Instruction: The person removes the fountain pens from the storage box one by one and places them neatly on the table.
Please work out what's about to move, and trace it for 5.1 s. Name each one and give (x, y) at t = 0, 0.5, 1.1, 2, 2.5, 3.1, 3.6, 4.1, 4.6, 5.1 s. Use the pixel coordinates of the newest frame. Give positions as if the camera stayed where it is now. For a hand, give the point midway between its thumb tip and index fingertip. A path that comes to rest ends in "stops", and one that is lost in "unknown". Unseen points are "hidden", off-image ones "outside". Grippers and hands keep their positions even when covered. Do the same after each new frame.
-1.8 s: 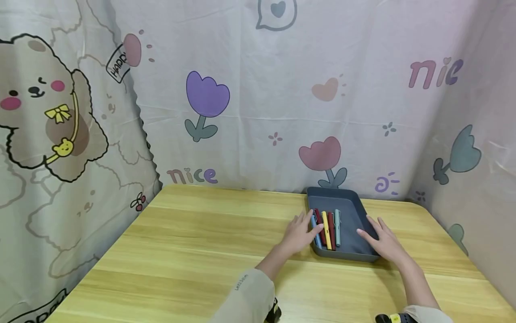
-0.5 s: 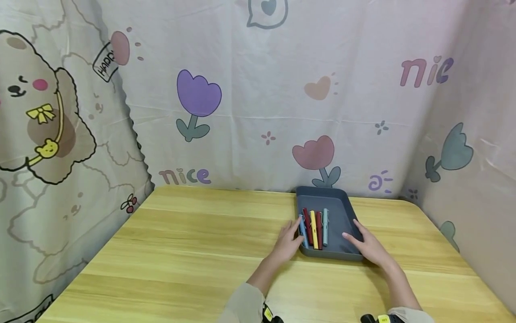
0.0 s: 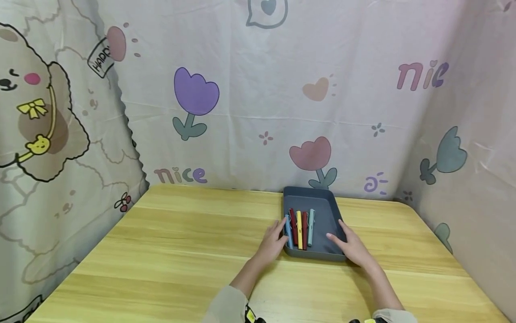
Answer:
dark gray storage box: (314, 223) (304, 223) (294, 224) (284, 225) (279, 225) (270, 226) (261, 227) (255, 228) (250, 230) (250, 230)
pale teal fountain pen: (310, 227) (301, 227) (292, 228) (282, 229) (277, 229) (269, 230) (260, 231) (254, 232) (249, 234) (249, 234)
red fountain pen: (305, 231) (295, 231) (286, 231) (277, 233) (270, 233) (262, 234) (253, 235) (247, 236) (242, 238) (242, 238)
yellow fountain pen: (299, 230) (290, 231) (281, 231) (271, 232) (266, 233) (257, 234) (248, 234) (242, 235) (236, 237) (237, 237)
left hand: (282, 227) (272, 228) (262, 229) (251, 230) (244, 231) (235, 232) (225, 232) (219, 234) (213, 236) (218, 225)

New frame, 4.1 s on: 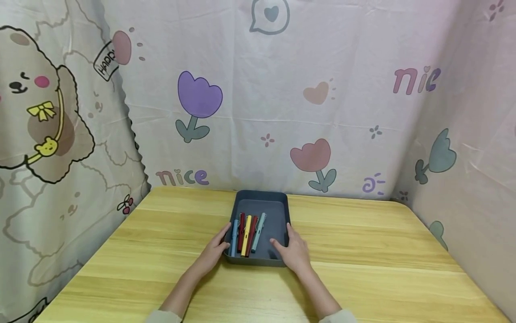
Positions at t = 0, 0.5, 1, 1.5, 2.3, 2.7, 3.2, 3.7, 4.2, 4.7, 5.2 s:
pale teal fountain pen: (258, 231) (253, 233) (253, 234) (253, 233) (253, 234) (258, 234) (260, 235) (262, 233) (264, 227) (279, 222) (291, 222)

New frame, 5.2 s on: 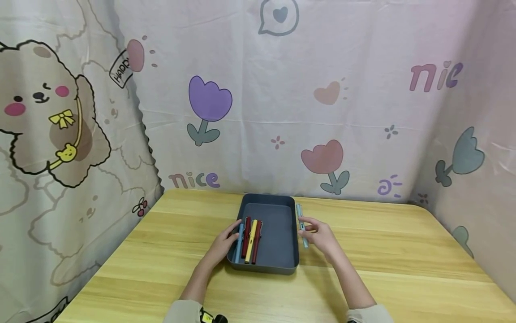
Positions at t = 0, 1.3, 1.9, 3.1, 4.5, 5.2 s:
pale teal fountain pen: (302, 226) (306, 239) stops
right hand: (295, 227) (300, 240) stops

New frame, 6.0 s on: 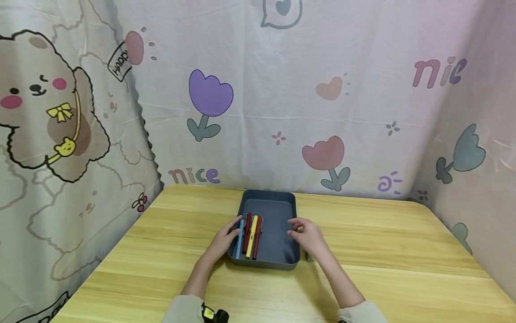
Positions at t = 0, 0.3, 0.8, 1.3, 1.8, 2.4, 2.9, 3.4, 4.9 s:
red fountain pen: (257, 238) (257, 238) (257, 237) (259, 237) (261, 237) (263, 237) (263, 238) (264, 237) (305, 228)
right hand: (284, 230) (267, 231) (250, 241) (250, 244) (252, 245) (254, 242) (253, 243) (254, 242) (297, 234)

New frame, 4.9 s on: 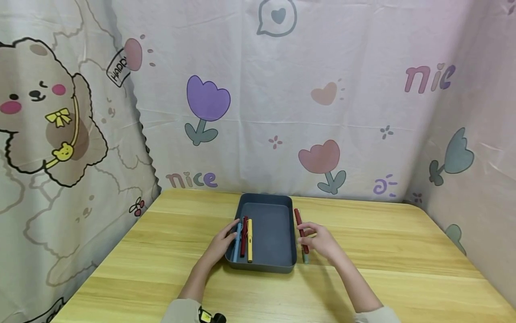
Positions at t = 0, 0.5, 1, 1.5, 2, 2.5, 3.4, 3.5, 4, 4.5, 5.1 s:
red fountain pen: (302, 231) (312, 235) (314, 238) (315, 241) stops
right hand: (294, 236) (305, 240) (308, 244) (308, 247) stops

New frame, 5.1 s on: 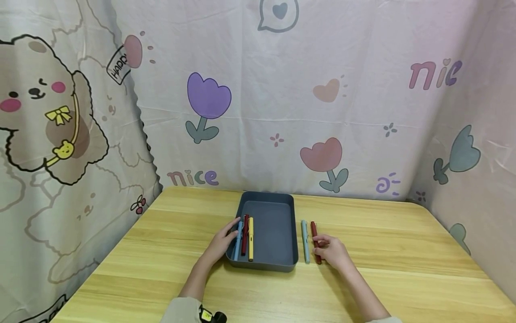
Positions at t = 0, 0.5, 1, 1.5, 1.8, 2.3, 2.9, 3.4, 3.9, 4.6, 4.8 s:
right hand: (310, 248) (310, 246) (299, 239) (273, 233) (258, 232) (244, 236) (240, 242) (240, 244) (240, 244) stops

